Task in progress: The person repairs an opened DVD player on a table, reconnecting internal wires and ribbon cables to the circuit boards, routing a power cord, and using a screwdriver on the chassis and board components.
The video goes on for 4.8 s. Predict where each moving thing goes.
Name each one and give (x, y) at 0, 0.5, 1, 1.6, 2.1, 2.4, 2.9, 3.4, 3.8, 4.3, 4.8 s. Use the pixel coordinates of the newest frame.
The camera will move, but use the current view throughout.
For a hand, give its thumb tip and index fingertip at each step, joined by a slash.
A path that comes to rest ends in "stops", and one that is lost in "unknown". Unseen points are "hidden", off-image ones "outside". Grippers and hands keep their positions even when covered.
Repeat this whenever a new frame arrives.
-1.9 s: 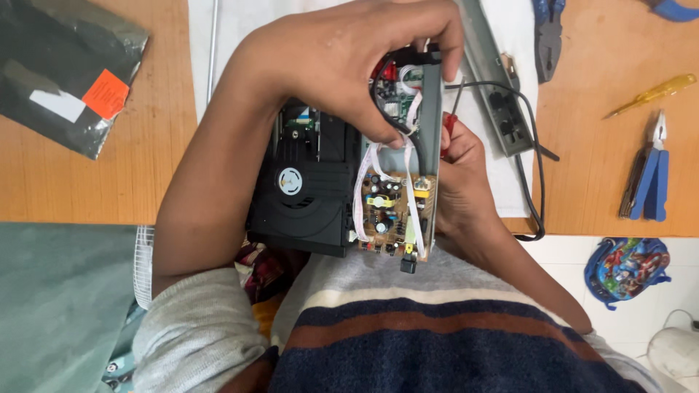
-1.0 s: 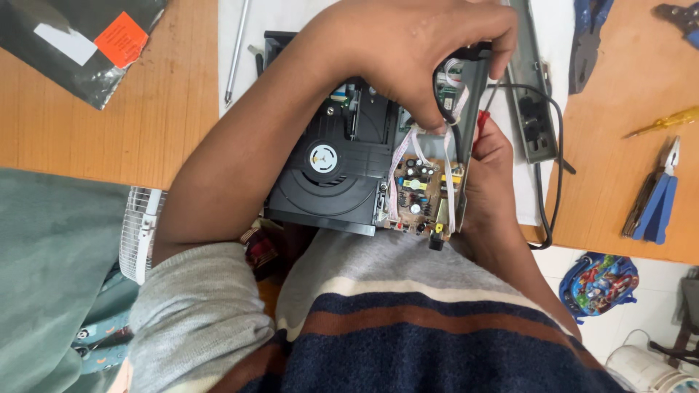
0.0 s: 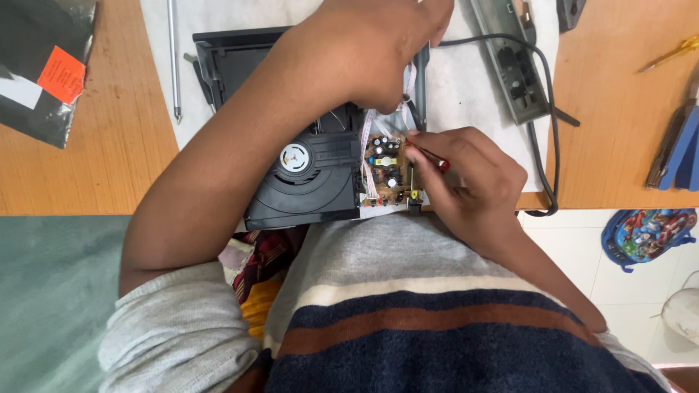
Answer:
small red screwdriver: (428, 156) (396, 130) (395, 130) (390, 125) (391, 130) (392, 129) (391, 131) (393, 131) (395, 132) (396, 132) (480, 123)
left hand: (386, 85)/(428, 30) (383, 101)/(429, 33) (386, 104)/(429, 34) (384, 103)/(430, 30) (386, 106)/(430, 32) (386, 107)/(429, 31) (385, 107)/(430, 32) (384, 102)/(428, 32) stops
right hand: (409, 153)/(415, 138) (400, 153)/(405, 138) (400, 154)/(404, 138) (396, 158)/(396, 129) (398, 161)/(397, 131) (398, 159)/(398, 130) (397, 162)/(396, 130) (388, 165)/(395, 132) (388, 163)/(394, 133) (401, 164)/(402, 132) (464, 133)/(475, 110)

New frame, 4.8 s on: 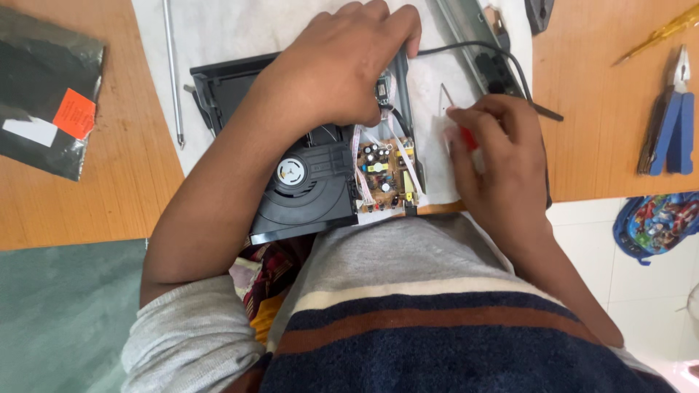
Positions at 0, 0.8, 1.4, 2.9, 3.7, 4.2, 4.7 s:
opened DVD player: (315, 145) (315, 155) (323, 159) (329, 152) (325, 147) (330, 139) (325, 144)
small red screwdriver: (462, 126) (433, 99) (433, 99) (433, 99) (433, 99) (465, 133) (461, 140)
black power cord: (511, 58) (511, 58) (511, 58) (511, 58) (511, 58) (511, 58) (542, 170)
left hand: (373, 109)/(407, 44) (367, 138)/(406, 48) (374, 141)/(407, 48) (432, 99)/(430, 51) (424, 58)/(420, 49) (374, 66)/(374, 38) (338, 95)/(378, 36)
right hand: (449, 136)/(457, 113) (391, 135)/(382, 117) (389, 150)/(386, 126) (403, 147)/(394, 136) (427, 144)/(427, 113) (461, 142)/(466, 124) (409, 74)/(384, 59)

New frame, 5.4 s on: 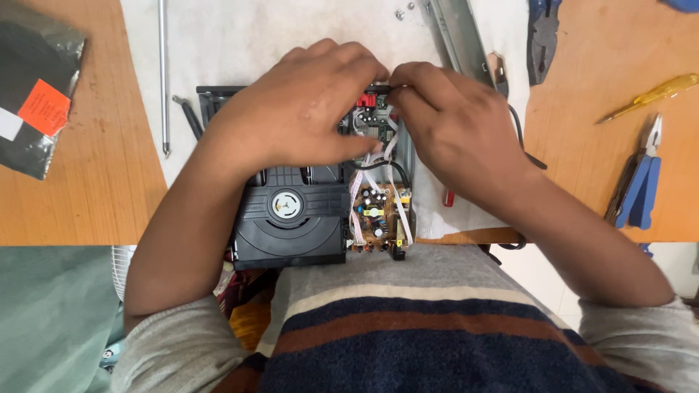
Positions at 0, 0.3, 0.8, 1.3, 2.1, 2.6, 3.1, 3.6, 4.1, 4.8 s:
white ribbon cable: (391, 142) (393, 139) (392, 136) (395, 137) (402, 137) (379, 129) (406, 138) (401, 133) stops
black power cord: (516, 118) (502, 96) stops
left hand: (367, 140)/(374, 77) (378, 111)/(374, 82) (371, 108)/(380, 83) (375, 112)/(377, 83) (377, 119)/(379, 89) (372, 113)/(375, 79) (377, 114)/(375, 83) (390, 121)/(388, 71) (393, 97)/(408, 64) (397, 99)/(413, 79)
right hand: (404, 115)/(400, 100) (398, 112)/(397, 99) (401, 108)/(396, 99) (401, 102)/(398, 97) (410, 107)/(404, 100) (412, 92)/(406, 91) (431, 122)/(447, 122) (432, 136)/(454, 119) (463, 189)/(473, 185) (475, 192)/(479, 192)

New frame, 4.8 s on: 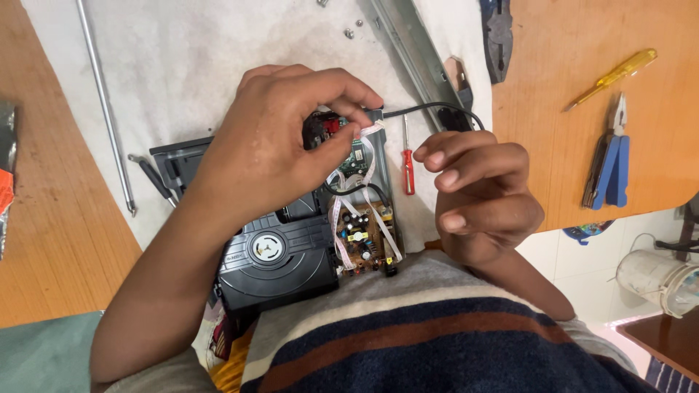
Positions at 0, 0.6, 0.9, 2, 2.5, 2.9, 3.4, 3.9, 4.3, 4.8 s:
left hand: (357, 130)/(370, 109) (385, 163)/(393, 136) (411, 213)/(421, 174) (401, 207)/(405, 188) (400, 205)/(400, 191) (402, 210)/(396, 195) (404, 208)/(398, 193) (392, 193)/(387, 183) (398, 182)/(389, 171) (398, 179)/(383, 170)
right hand: (447, 221)/(451, 218) (427, 200)/(426, 197) (406, 190)/(406, 188) (375, 201)/(388, 194) (391, 202)/(398, 193) (390, 206)/(399, 202) (386, 201)/(399, 197) (405, 183)/(402, 182) (396, 179)/(398, 181) (396, 177)/(400, 178)

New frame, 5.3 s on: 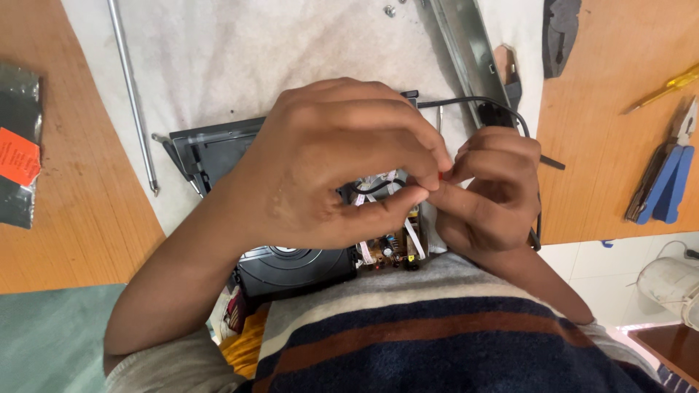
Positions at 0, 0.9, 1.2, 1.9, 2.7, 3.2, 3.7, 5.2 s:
left hand: (424, 195)/(422, 187) (415, 162)/(409, 155) (404, 144)/(384, 144) (427, 199)/(425, 174) (421, 175)/(434, 159) (413, 192)/(433, 169) (420, 230)/(435, 200) (437, 206)/(445, 182)
right hand: (420, 180)/(426, 185) (405, 187)/(407, 204) (400, 199)/(408, 212) (403, 175)/(412, 181) (407, 171)/(408, 177) (409, 173)/(410, 176) (396, 196)/(410, 197) (422, 202)/(419, 181)

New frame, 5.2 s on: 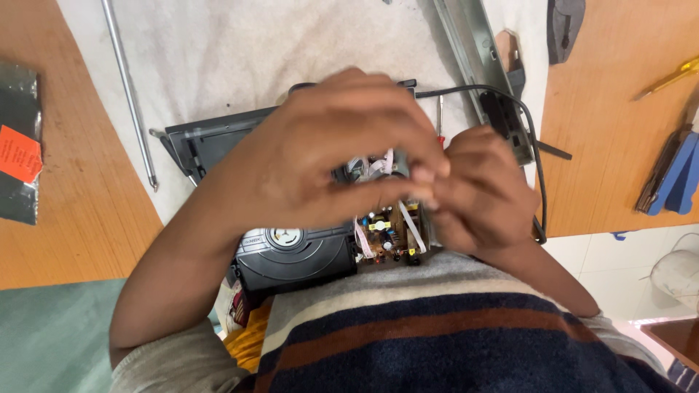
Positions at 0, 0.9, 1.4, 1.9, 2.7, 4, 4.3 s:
opened DVD player: (301, 196) (301, 196) (308, 195) (306, 194) (306, 211) stops
white ribbon cable: (388, 162) (388, 162) (388, 162) (388, 162) (388, 158) (396, 160) (399, 150)
left hand: (434, 198)/(441, 173) (392, 94)/(370, 73) (403, 134)/(384, 82) (364, 126)/(389, 81) (382, 122)/(401, 73) (400, 145)/(416, 62) (400, 104)/(420, 56)
right hand: (420, 194)/(417, 173) (498, 160)/(483, 152) (539, 174)/(533, 173) (495, 207)/(490, 208) (407, 124)/(447, 131) (407, 127)/(410, 112) (411, 120)/(424, 112)

